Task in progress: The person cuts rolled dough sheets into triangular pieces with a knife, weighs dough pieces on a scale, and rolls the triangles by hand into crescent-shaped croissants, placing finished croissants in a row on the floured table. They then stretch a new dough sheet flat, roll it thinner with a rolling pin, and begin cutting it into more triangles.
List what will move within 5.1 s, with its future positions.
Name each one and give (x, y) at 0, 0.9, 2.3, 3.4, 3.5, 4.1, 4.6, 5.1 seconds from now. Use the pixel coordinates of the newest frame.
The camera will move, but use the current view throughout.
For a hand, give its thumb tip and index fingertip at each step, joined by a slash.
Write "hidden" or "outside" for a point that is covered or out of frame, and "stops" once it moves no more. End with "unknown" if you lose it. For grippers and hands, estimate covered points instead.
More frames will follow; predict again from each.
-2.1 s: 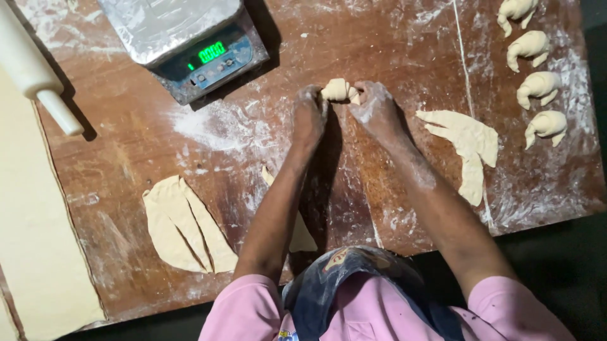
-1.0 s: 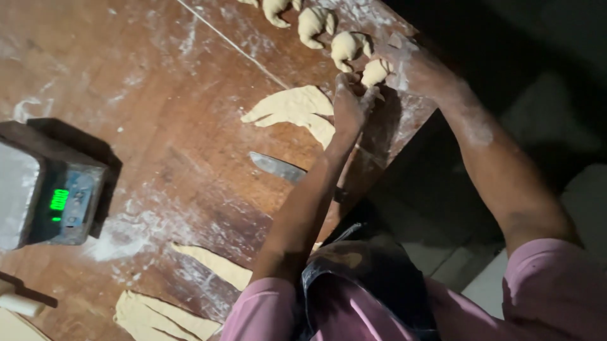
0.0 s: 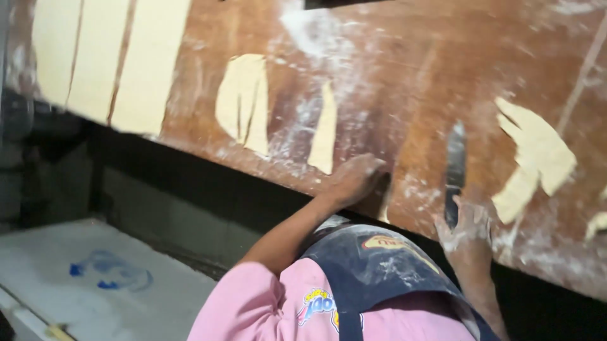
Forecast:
black-handled knife: (454, 178) (357, 93) (373, 98) outside outside outside (346, 59) (366, 141)
croissant dough piece: (247, 93) (230, 85) outside outside outside outside outside outside
left hand: (383, 171)/(380, 171) (222, 50)/(220, 36) outside outside outside outside outside outside
right hand: (438, 215)/(457, 200) (366, 143)/(381, 114) (376, 131)/(387, 117) outside outside outside (347, 102)/(356, 98) (370, 170)/(376, 172)

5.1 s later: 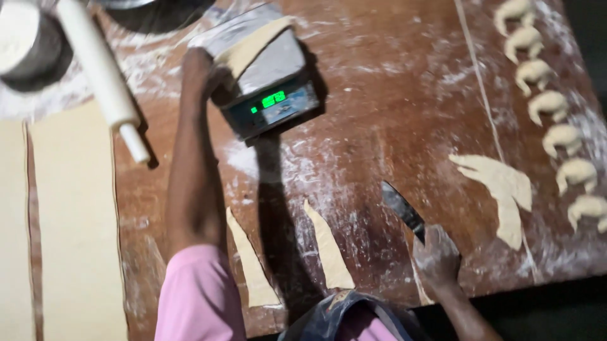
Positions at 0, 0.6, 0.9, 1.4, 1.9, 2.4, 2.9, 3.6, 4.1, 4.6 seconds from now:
black-handled knife: (406, 213) (410, 193) (429, 190) (439, 179) (412, 221) (405, 216) (450, 190) (460, 189) stops
croissant dough piece: (249, 47) (317, 140) (353, 120) (387, 166) (383, 171) (385, 171) (386, 173) (389, 171) (392, 173) (388, 170)
left hand: (226, 71)/(213, 70) (293, 98)/(289, 87) (333, 119)/(329, 115) (392, 194)/(386, 189) (394, 205)/(382, 195) (394, 203)/(384, 198) (397, 206)/(383, 195) (387, 196)/(378, 198) (390, 201)/(383, 198) (384, 195)/(377, 192)
right hand: (418, 235)/(425, 234) (425, 218)/(434, 217) (432, 215)/(440, 219) (441, 209)/(455, 196) (424, 248)/(428, 248) (414, 249)/(418, 245) (459, 222)/(473, 203) (409, 186)/(413, 185) (411, 198)/(410, 185) (410, 183)/(407, 177)

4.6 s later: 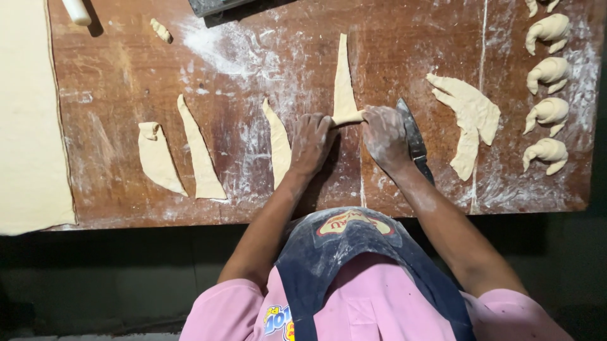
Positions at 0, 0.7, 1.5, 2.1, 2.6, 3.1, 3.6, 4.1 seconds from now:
croissant dough piece: (345, 98) (340, 92) (343, 76) (349, 61) (354, 49) (356, 36) (358, 38) (430, 114)
left hand: (334, 127)/(328, 122) (346, 140)/(326, 110) (354, 105)/(320, 61) (358, 95)/(325, 50) (359, 89)/(329, 43) (355, 73)/(323, 25) (341, 58)/(334, 42) (386, 121)/(382, 107)
right hand: (366, 120)/(365, 113) (352, 136)/(361, 107) (345, 100)/(365, 60) (349, 92)/(375, 52) (352, 88)/(380, 56) (359, 69)/(391, 35) (358, 65)/(383, 27) (393, 124)/(400, 102)

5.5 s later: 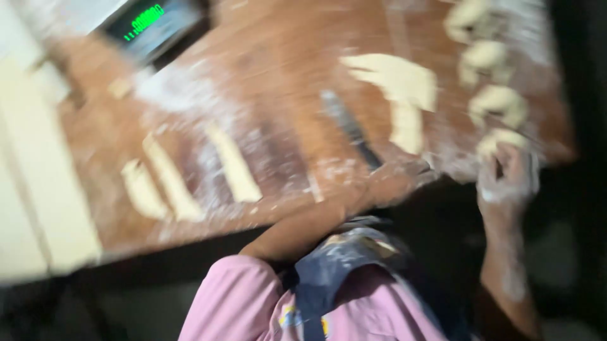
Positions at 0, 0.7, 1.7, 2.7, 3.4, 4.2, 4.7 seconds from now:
black-handled knife: (349, 128) (368, 97) (334, 75) (322, 67) (269, 100) stops
croissant dough piece: (501, 143) (426, 154) stops
croissant dough piece: (175, 186) (168, 166) (24, 17) outside outside outside outside
small dough scrap: (120, 88) hidden hidden (173, 76) (157, 28) outside outside
left hand: (418, 184)/(434, 175) (192, 188)/(171, 186) (9, 15)/outside (141, 69)/(110, 74) (130, 49)/(113, 41) (93, 11)/outside (61, 12)/outside
right hand: (488, 157)/(496, 153) (360, 151)/(362, 128) (335, 120)/(337, 99) (328, 114)/(327, 90) (115, 64)/(85, 45) outside outside

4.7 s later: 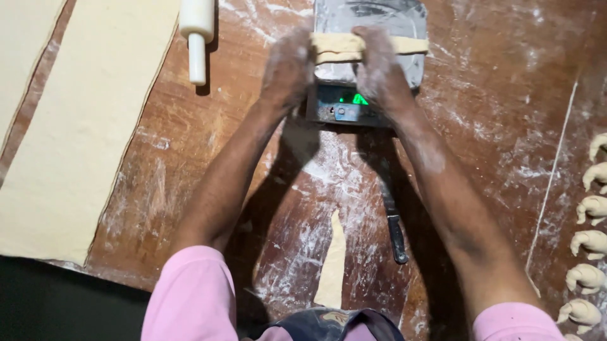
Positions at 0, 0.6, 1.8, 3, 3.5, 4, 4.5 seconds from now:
black-handled knife: (392, 213) (375, 201) (454, 300) (422, 323) (420, 330) (491, 311) (491, 311)
croissant dough piece: (349, 45) (343, 41) (457, 191) (424, 250) (427, 253) (432, 260) (442, 265)
left hand: (312, 52)/(315, 19) (311, 36)/(297, 24) (471, 164)/(466, 148) (413, 293)/(414, 284) (416, 296)/(412, 281) (418, 303)/(417, 281) (418, 290)/(414, 283)
right hand: (370, 57)/(356, 34) (370, 243)/(393, 230) outside/(435, 334) outside outside (439, 312)/(453, 295) (443, 307)/(451, 304)

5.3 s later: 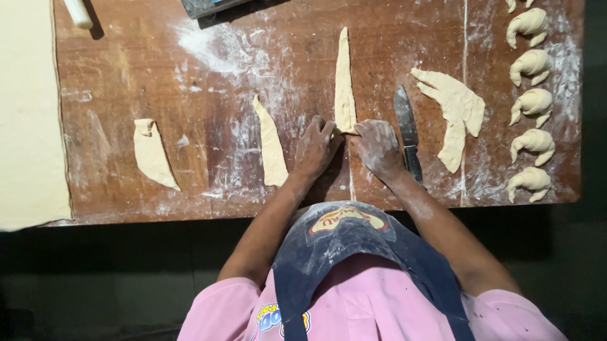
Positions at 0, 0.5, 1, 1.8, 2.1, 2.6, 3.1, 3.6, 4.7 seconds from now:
croissant dough piece: (345, 97) (343, 91) (343, 86) (339, 86) (338, 80) (346, 102) (342, 97) (342, 88) (348, 57)
left hand: (339, 135)/(333, 128) (330, 123)/(332, 114) (335, 109)/(333, 106) (309, 116)/(322, 88) (322, 113)/(328, 81) (329, 120)/(337, 108) (354, 143)/(328, 108) (355, 133)/(324, 95) (360, 78)/(326, 34)
right hand: (355, 137)/(357, 125) (362, 117)/(359, 111) (357, 103)/(359, 98) (366, 109)/(361, 89) (343, 108)/(351, 76) (359, 115)/(357, 102) (350, 134)/(359, 101) (344, 123)/(367, 86) (344, 71)/(374, 30)

